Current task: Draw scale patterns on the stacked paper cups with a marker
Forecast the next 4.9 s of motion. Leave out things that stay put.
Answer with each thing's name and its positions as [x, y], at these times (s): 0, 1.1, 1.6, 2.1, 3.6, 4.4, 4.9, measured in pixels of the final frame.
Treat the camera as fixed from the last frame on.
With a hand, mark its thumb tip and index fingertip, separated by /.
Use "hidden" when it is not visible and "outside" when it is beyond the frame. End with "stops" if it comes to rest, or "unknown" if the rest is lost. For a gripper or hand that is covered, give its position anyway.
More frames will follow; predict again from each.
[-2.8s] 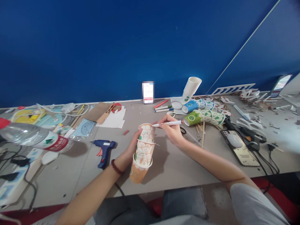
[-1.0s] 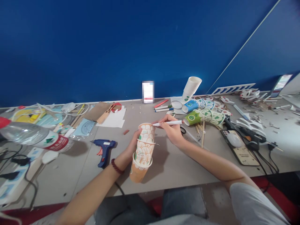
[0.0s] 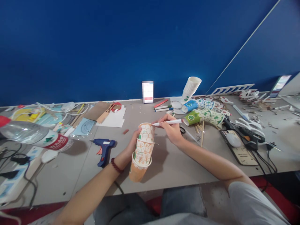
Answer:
stacked orange and white paper cups: [142, 153] [149, 151] stops

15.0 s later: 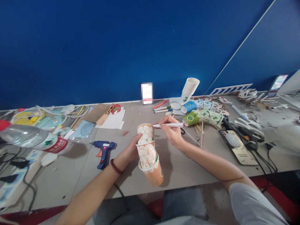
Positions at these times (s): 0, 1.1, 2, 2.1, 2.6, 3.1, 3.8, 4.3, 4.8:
stacked orange and white paper cups: [148, 155] [147, 156] [149, 153] [152, 152] [158, 156] stops
left hand: [142, 132]/[153, 136] [142, 133]/[153, 136] [141, 130]/[153, 135] [142, 130]/[153, 133] [146, 134]/[155, 135] [148, 135]/[153, 134] stops
right hand: [161, 125]/[162, 126] [161, 126]/[162, 126] [161, 123]/[163, 124] [162, 123]/[163, 124] [158, 125]/[160, 126] [157, 127]/[157, 128] [158, 129]/[156, 130] [158, 130]/[158, 130] [159, 129]/[159, 131]

